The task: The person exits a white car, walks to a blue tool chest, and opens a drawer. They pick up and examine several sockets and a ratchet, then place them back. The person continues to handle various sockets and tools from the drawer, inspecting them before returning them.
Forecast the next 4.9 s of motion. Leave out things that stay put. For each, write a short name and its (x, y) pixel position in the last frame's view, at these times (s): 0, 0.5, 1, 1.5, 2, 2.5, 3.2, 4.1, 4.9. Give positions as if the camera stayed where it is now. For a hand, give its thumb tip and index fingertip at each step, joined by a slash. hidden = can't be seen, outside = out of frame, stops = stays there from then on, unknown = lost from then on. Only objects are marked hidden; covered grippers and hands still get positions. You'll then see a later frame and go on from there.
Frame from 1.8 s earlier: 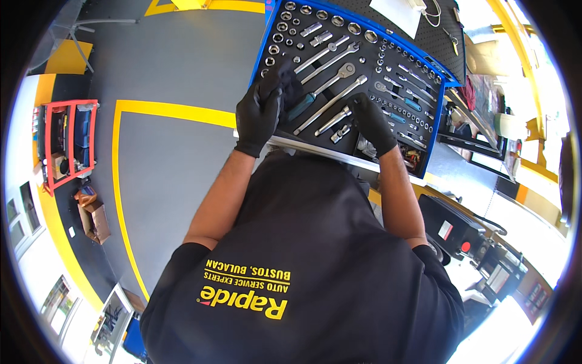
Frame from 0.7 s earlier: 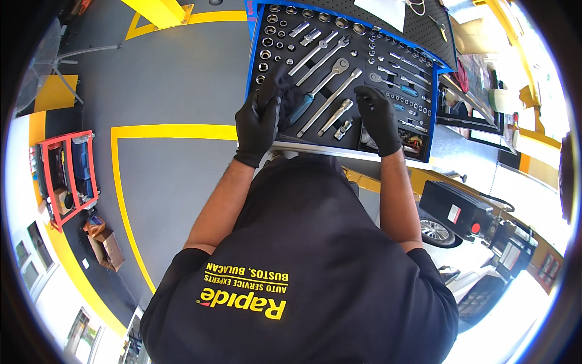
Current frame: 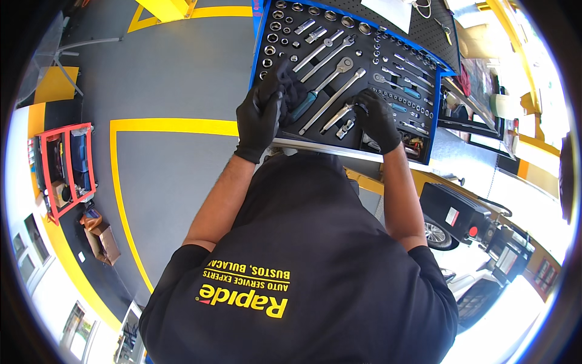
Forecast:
black cloth rag: (287, 89) (287, 90) (286, 89) (340, 114) (362, 121) (434, 114) (428, 137) (425, 135) (456, 133)
left hand: (276, 94)/(274, 93) (276, 93)/(273, 90) (270, 92)/(271, 83) (313, 114)/(315, 108) (363, 119)/(361, 82) (368, 152)/(374, 118) (324, 112)/(322, 98) (373, 104)/(368, 97) (398, 123)/(406, 109)
right hand: (355, 106)/(350, 101) (360, 100)/(359, 96) (330, 113)/(330, 106) (359, 120)/(349, 105) (373, 102)/(364, 89) (455, 113)/(445, 101) (438, 136)/(436, 129) (434, 136)/(434, 127) (460, 141)/(456, 120)

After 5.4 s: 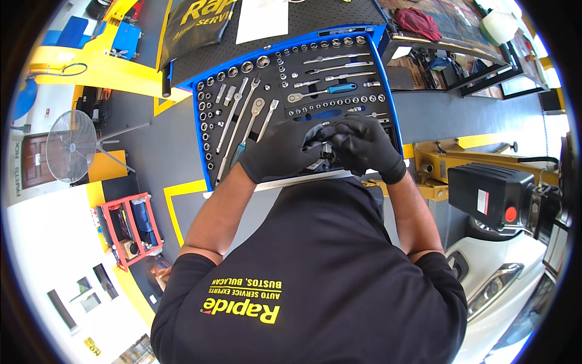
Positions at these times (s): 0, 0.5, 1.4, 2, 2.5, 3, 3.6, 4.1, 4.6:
black cloth rag: (346, 150) (336, 139) (356, 125) (347, 100) (351, 93) (359, 95) (393, 102) (345, 140) (372, 111)
small blue-handled ratchet: (320, 135) (319, 124) (316, 101) (365, 100) (349, 119) (346, 120) (344, 108) (334, 141) (326, 128)
left hand: (319, 147)/(321, 138) (314, 140)/(323, 129) (313, 86)/(318, 84) (348, 137)/(339, 125) (350, 130)/(347, 121) (341, 128)/(349, 129) (328, 121)/(343, 126) (332, 146)/(337, 141) (296, 114)/(302, 112)
right hand: (342, 137)/(332, 123) (333, 134)/(326, 117) (363, 105)/(345, 101) (353, 97)/(345, 86) (361, 94)/(351, 86) (364, 87)/(360, 76) (397, 84)/(390, 74) (351, 117)/(344, 106) (323, 122)/(316, 110)

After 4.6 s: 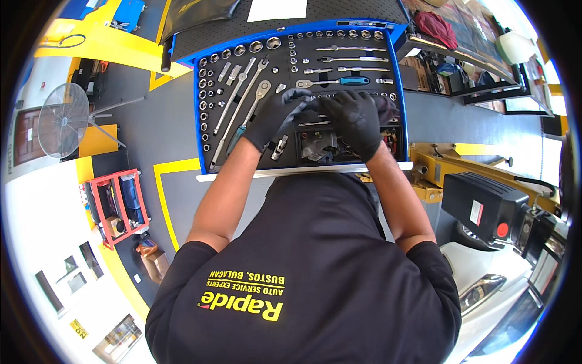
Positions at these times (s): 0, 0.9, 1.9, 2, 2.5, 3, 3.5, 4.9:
black cloth rag: (384, 109) (377, 123) (390, 129) (393, 129) (415, 133) (399, 134) (404, 138) (400, 131)
small blue-handled ratchet: (345, 122) (328, 102) (322, 106) stops
left hand: (304, 102)/(310, 100) (311, 105)/(308, 93) (300, 107)/(288, 99) (300, 107)/(287, 100) (305, 104)/(291, 98) (327, 111)/(325, 107) (369, 113)/(376, 96) (367, 108)/(365, 94)
right hand: (332, 114)/(326, 101) (361, 113)/(359, 104) (344, 120)/(339, 106) (345, 122)/(339, 106) (441, 106)/(423, 96) (412, 123)/(415, 109) (425, 122)/(428, 109) (401, 101)/(399, 86)

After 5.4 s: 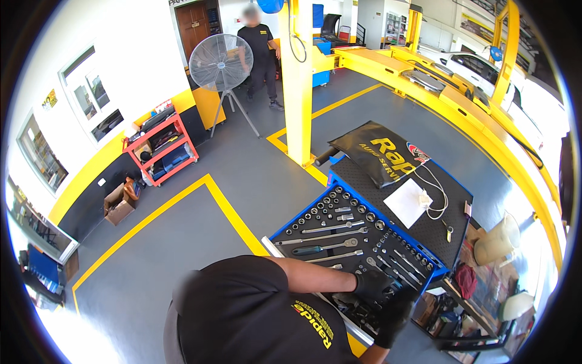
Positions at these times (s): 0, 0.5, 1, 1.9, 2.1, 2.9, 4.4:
black cloth rag: (393, 305) (379, 297) (377, 303) (361, 290) (360, 291) (372, 302) outside
left hand: (384, 298)/(387, 288) (377, 291)/(384, 284) (378, 294)/(386, 291) (367, 271)/(370, 267) (360, 271)/(368, 264) (360, 288)/(373, 287) outside
right hand: (400, 299)/(406, 287) (387, 291)/(389, 277) (387, 293)/(385, 286) (374, 279)/(379, 270) (390, 275)/(379, 264) (379, 304)/(387, 298) outside

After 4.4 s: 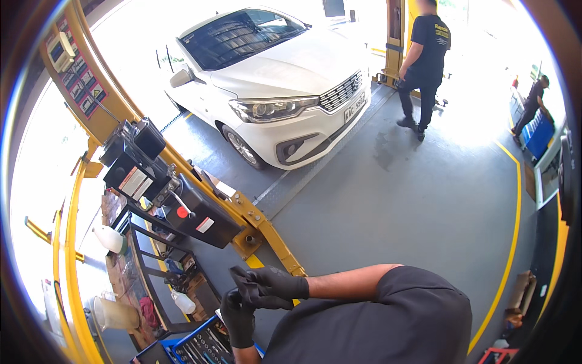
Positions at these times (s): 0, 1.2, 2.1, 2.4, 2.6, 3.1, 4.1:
black cloth rag: (255, 289) (249, 324) (249, 329) (248, 327) (246, 331) (228, 322) (225, 312)
short small chrome extension bar: hidden hidden hidden hidden hidden (204, 332) outside
left hand: (253, 297)/(244, 293) (235, 322)/(233, 324) (237, 328)/(234, 328) (235, 328)/(232, 329) (231, 329)/(230, 330) (199, 319)/(197, 318) outside
right hand: (250, 292)/(244, 287) (251, 321)/(237, 312) (238, 324)/(235, 317) (241, 321)/(240, 318) (236, 322)/(230, 318) (221, 312)/(211, 307) (219, 306)/(210, 305)

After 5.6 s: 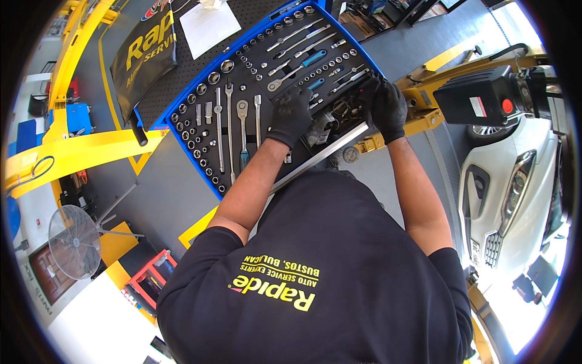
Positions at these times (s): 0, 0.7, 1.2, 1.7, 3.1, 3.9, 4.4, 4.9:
black cloth rag: (370, 98) (370, 99) (367, 101) (370, 106) (349, 112) (360, 100) (408, 89) (407, 128)
thin chrome extension bar: (316, 104) (316, 104) (316, 104) (315, 101) (344, 71) (332, 93) (309, 109) (309, 108)
left hand: (307, 103)/(308, 95) (310, 109)/(309, 104) (305, 107)/(300, 105) (305, 107)/(299, 101) (335, 85)/(337, 81) (314, 104)/(312, 99) (298, 117)/(294, 114) (295, 117)/(296, 108)
right hand: (378, 87)/(379, 86) (379, 88)/(381, 88) (373, 91)/(376, 82) (376, 93)/(377, 81) (364, 96)/(370, 93) (362, 81)/(359, 73) (419, 80)/(416, 71) (420, 121)/(420, 112)

